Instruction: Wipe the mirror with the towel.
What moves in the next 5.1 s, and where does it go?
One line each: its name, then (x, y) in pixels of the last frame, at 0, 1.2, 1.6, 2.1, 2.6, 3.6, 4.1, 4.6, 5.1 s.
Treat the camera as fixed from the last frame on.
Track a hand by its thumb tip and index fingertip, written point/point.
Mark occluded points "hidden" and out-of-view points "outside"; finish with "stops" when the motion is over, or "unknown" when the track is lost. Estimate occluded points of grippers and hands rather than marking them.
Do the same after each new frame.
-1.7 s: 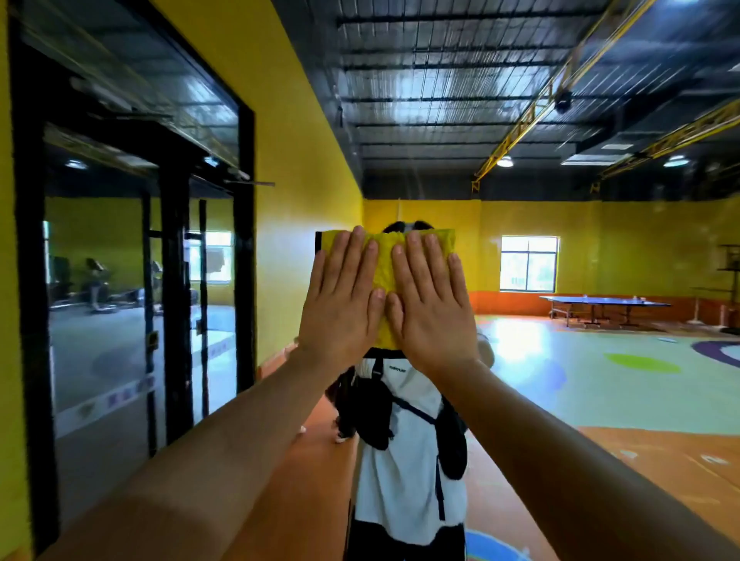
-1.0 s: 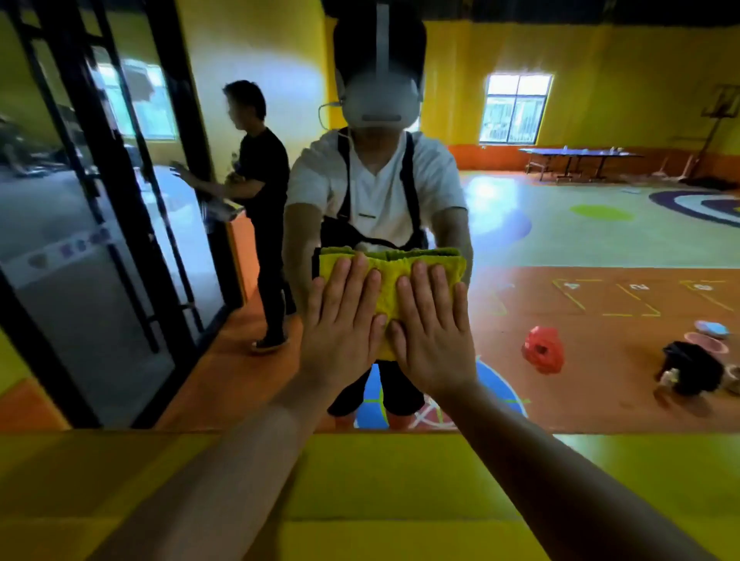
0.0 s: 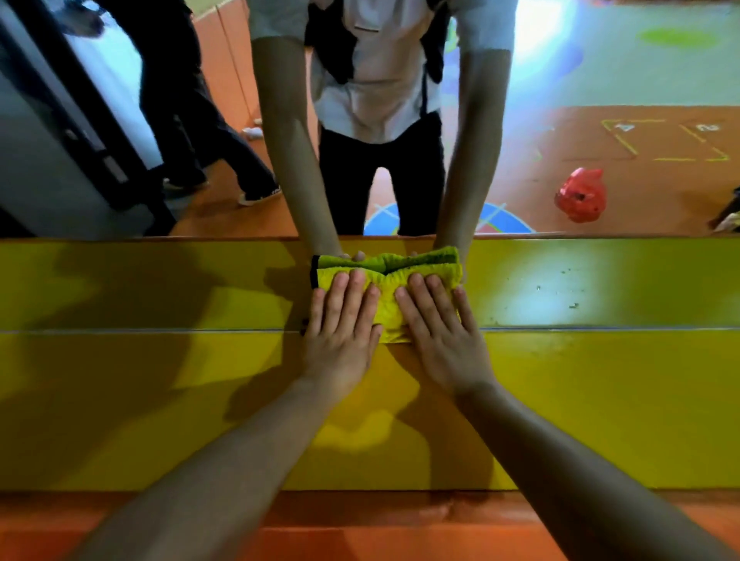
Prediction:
yellow towel with black trim: (388, 303) outside hidden hidden hidden hidden hidden hidden (552, 147)
left hand: (384, 322)/(370, 279) outside unknown
right hand: (406, 326)/(405, 286) outside unknown

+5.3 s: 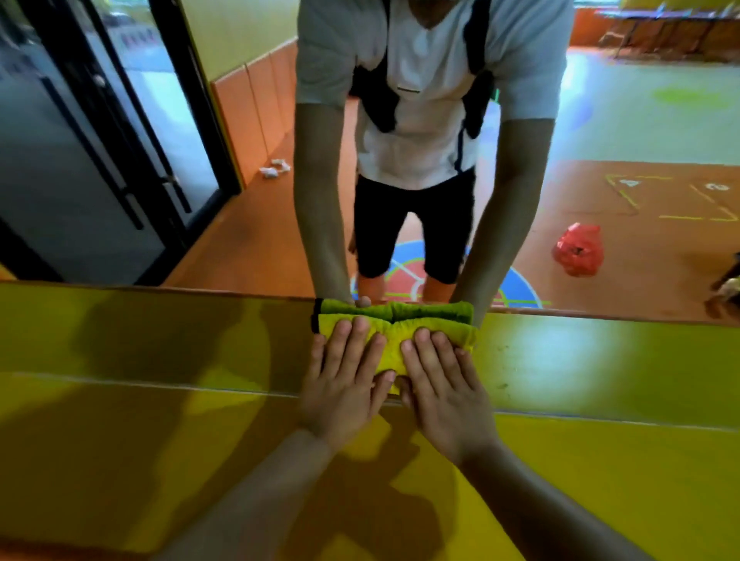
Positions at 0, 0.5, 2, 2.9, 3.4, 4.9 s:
yellow towel with black trim: (393, 347) (430, 385) hidden hidden hidden hidden
left hand: (394, 368)/(379, 323) (428, 408)/(417, 364) unknown
right hand: (401, 373)/(408, 335) (441, 406)/(449, 367) unknown

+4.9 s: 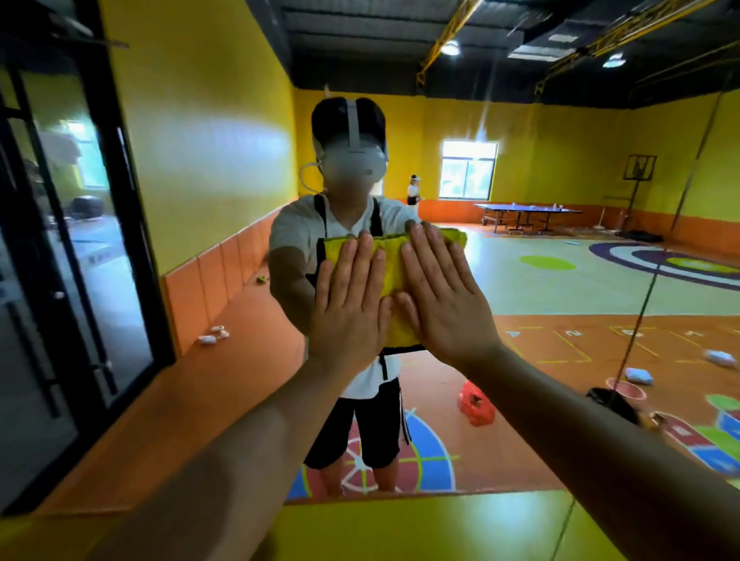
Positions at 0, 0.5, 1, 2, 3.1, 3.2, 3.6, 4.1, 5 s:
yellow towel with black trim: (395, 291) (391, 305) (386, 444) outside (483, 263) (492, 218) outside outside (575, 179)
left hand: (386, 291)/(372, 246) (383, 308)/(371, 263) (380, 461)/(371, 424) outside/(404, 560) (478, 257)/(467, 203) (489, 202)/(478, 142) outside outside (572, 179)/(568, 120)
right hand: (403, 287)/(413, 241) (404, 310)/(411, 267) (389, 461)/(398, 424) outside/(425, 557) (497, 256)/(510, 210) (508, 201)/(522, 149) outside outside (582, 184)/(600, 132)

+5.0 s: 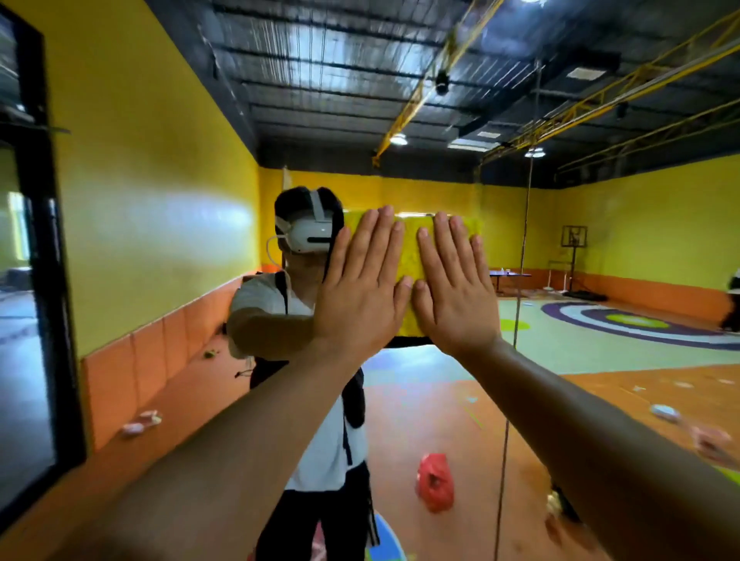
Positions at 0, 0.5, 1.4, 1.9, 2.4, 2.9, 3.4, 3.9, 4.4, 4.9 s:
yellow towel with black trim: (410, 278) (412, 465) outside outside outside (467, 434) (470, 201) (468, 118) (479, 91) (572, 88)
left hand: (406, 279)/(391, 226) (406, 468)/(394, 423) outside outside outside (464, 429)/(446, 377) (474, 181)/(451, 126) (466, 110)/(451, 55) (482, 76)/(472, 22) (582, 72)/(574, 23)
right hand: (420, 282)/(428, 235) (417, 474)/(423, 427) outside outside outside (477, 430)/(483, 386) (487, 186)/(493, 136) (487, 99)/(494, 58) (500, 72)/(508, 28) (592, 78)/(597, 32)

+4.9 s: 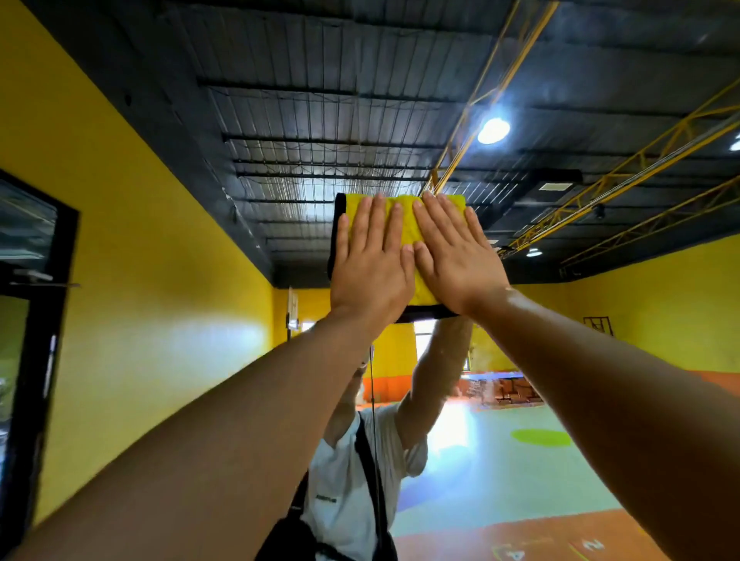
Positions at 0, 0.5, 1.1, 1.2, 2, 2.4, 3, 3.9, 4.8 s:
yellow towel with black trim: (407, 253) (413, 257) (425, 332) (431, 351) (459, 538) outside outside outside outside
left hand: (405, 242)/(391, 203) (409, 246)/(397, 205) (422, 324)/(409, 279) (425, 341)/(412, 295) (451, 531)/(435, 472) outside outside outside outside
right hand: (419, 245)/(422, 205) (426, 248)/(425, 207) (442, 324)/(439, 281) (444, 340)/(443, 298) (467, 527)/(463, 472) outside outside outside outside

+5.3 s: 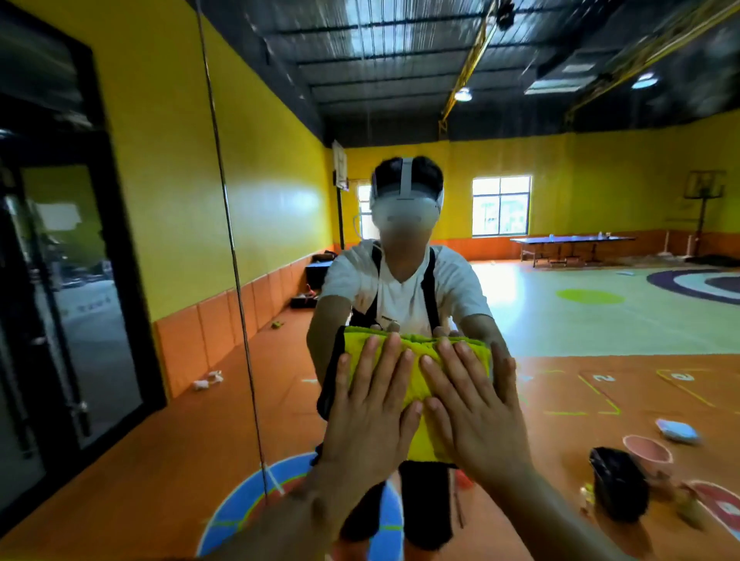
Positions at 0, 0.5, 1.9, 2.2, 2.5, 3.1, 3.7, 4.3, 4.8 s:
yellow towel with black trim: (414, 396) (410, 121) outside outside outside (541, 27) (535, 148) (522, 350) (501, 519)
left hand: (416, 389)/(400, 335) (412, 100)/(393, 38) outside outside outside (535, 5)/outside (522, 141)/(516, 79) (512, 359)/(506, 306) (501, 547)/(495, 498)
right hand: (435, 387)/(434, 343) (435, 97)/(432, 38) outside outside outside outside (551, 137)/(562, 74) (532, 358)/(532, 310) (509, 553)/(508, 506)

